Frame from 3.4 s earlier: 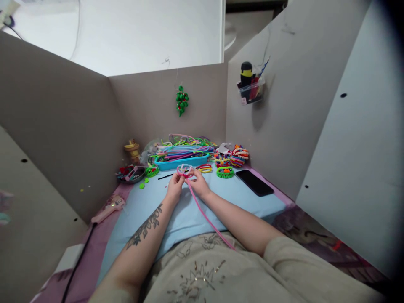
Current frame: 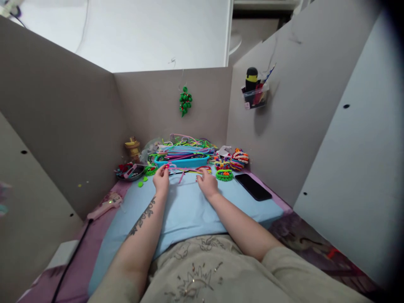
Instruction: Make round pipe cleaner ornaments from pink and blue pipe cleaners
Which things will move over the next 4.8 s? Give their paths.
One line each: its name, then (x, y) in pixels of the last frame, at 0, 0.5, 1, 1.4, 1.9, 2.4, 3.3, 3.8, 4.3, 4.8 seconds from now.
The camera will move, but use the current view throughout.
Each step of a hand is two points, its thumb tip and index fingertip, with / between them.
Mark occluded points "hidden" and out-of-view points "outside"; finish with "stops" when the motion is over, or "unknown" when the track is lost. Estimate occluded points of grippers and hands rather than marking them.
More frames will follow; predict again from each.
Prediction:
round light-blue pipe cleaner ornament with pink center: (170, 169) (175, 168) (181, 170) (180, 172) (186, 174) (190, 177) (175, 167) (159, 168) (187, 172) (187, 171)
long pink pipe cleaner: (189, 170) (190, 171) (193, 172) (192, 168) (198, 166) (191, 184) (179, 176) (167, 173) (187, 178) (186, 176)
left hand: (167, 167)/(166, 163) (173, 172)/(172, 164) (181, 178)/(180, 166) (180, 177)/(180, 167) (185, 182)/(186, 170) (190, 183)/(191, 171) (178, 172)/(171, 163) (164, 168)/(155, 161) (189, 178)/(183, 164) (185, 173)/(184, 172)
right hand: (198, 175)/(198, 170) (200, 172)/(198, 170) (198, 172)/(198, 170) (199, 171)/(200, 170) (203, 168)/(206, 169) (193, 179)/(196, 178) (181, 190)/(177, 181) (186, 194)/(182, 197) (193, 175)/(190, 174) (195, 176)/(192, 174)

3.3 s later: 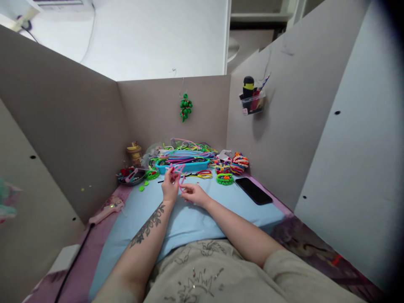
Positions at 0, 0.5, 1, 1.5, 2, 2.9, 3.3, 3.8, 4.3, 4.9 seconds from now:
round light-blue pipe cleaner ornament with pink center: (176, 173) (161, 174) (188, 177) (188, 177) (185, 174) (187, 176) (188, 175) (188, 177) (188, 180) (188, 181)
long pink pipe cleaner: (180, 181) (168, 178) (188, 183) (188, 182) (186, 179) (175, 183) (179, 184) (175, 185) (166, 188) (164, 187)
left hand: (179, 177)/(173, 168) (165, 173)/(157, 166) (190, 184)/(184, 169) (186, 179)/(185, 177) (185, 179)/(183, 178) (189, 184)/(187, 181) (190, 182)/(188, 181) (187, 180)/(186, 180) (191, 186)/(187, 179) (189, 189)/(188, 178)
right hand: (182, 195)/(179, 186) (187, 199)/(183, 202) (194, 180)/(191, 179) (196, 181)/(193, 179) (194, 183)/(190, 182) (193, 179)/(193, 180) (192, 179)/(194, 183) (196, 180)/(194, 180) (192, 185)/(190, 186) (192, 187)/(190, 187)

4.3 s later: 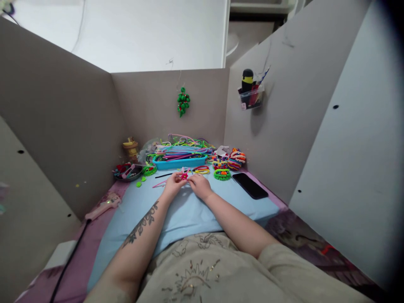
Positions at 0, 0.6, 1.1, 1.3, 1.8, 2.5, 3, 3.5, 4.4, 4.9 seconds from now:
long pink pipe cleaner: (163, 183) (161, 182) (159, 185) (159, 186) (169, 192) (181, 181) (184, 192) (184, 186) (185, 194) (186, 189)
left hand: (188, 181)/(184, 174) (186, 184)/(186, 173) (186, 184)/(186, 173) (187, 184)/(187, 174) (187, 179)/(188, 178) (186, 177)/(185, 176) (188, 179)/(187, 179) (187, 178)/(187, 178) (189, 180)/(188, 182) (188, 179)/(186, 183)
right hand: (189, 181)/(187, 182) (189, 182)/(188, 183) (188, 182)/(187, 183) (189, 182)/(187, 179) (190, 180)/(187, 176) (190, 178)/(185, 173) (189, 178)/(188, 176) stops

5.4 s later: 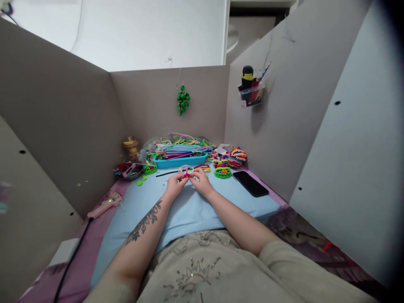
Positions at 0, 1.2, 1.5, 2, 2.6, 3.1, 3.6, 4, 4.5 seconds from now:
round light-blue pipe cleaner ornament with pink center: (186, 172) (182, 172) (181, 175) (192, 183) (188, 178) (190, 177) (188, 175) (188, 177) (176, 174)
long pink pipe cleaner: (188, 179) (179, 186) (172, 196) (187, 160) (181, 169) (188, 162) (188, 162) (188, 158) (194, 171)
left hand: (188, 178)/(187, 181) (182, 174)/(183, 176) (182, 175)/(183, 178) (190, 186)/(187, 189) (189, 182)/(185, 187) (181, 173)/(182, 176) (190, 178)/(188, 182) (188, 179)/(186, 183) (176, 174)/(175, 179)
right hand: (191, 178)/(189, 178) (189, 182)/(182, 181) (182, 187)/(179, 189) (194, 172)/(196, 176) (188, 179)/(189, 179) (192, 174)/(193, 177) (190, 173)/(192, 177) (198, 174)/(193, 166) (207, 169)/(203, 167)

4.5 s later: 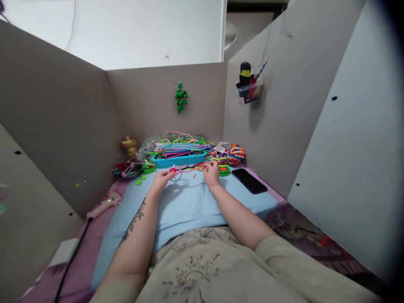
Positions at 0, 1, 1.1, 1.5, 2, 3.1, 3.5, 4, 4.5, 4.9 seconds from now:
round light-blue pipe cleaner ornament with pink center: (175, 173) (182, 177) (183, 177) (185, 175) (186, 170) (184, 172) (186, 175) (185, 173) (187, 177) (188, 177)
long pink pipe cleaner: (193, 169) (197, 172) (198, 172) (195, 178) (191, 179) (191, 194) (193, 199) (193, 197) (198, 192) (202, 189)
left hand: (175, 173)/(173, 177) (184, 180)/(182, 185) (184, 181)/(181, 185) (185, 179)/(183, 183) (186, 176)/(185, 178) (183, 174)/(182, 178) (187, 178)/(185, 182) stops
right hand: (206, 168)/(201, 166) (200, 166)/(203, 167) (200, 167)/(202, 168) (192, 173)/(195, 174) (190, 175)/(193, 174) (189, 175)/(189, 172) (189, 176)/(190, 179) (190, 177)/(190, 175) stops

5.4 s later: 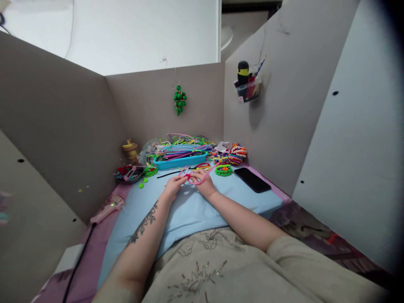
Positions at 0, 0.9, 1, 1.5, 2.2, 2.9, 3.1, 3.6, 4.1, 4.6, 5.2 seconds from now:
long pink pipe cleaner: (205, 176) (187, 164) (194, 165) (187, 165) (180, 169) (180, 170) (180, 170) (181, 169) (177, 167) (176, 169) (183, 170)
left hand: (188, 177)/(187, 181) (186, 176)/(186, 178) (186, 177)/(185, 179) (185, 176)/(184, 179) (190, 179)/(188, 182) (189, 178)/(188, 182) (190, 179)/(187, 183) (190, 178)/(186, 176) (192, 179)/(189, 171) stops

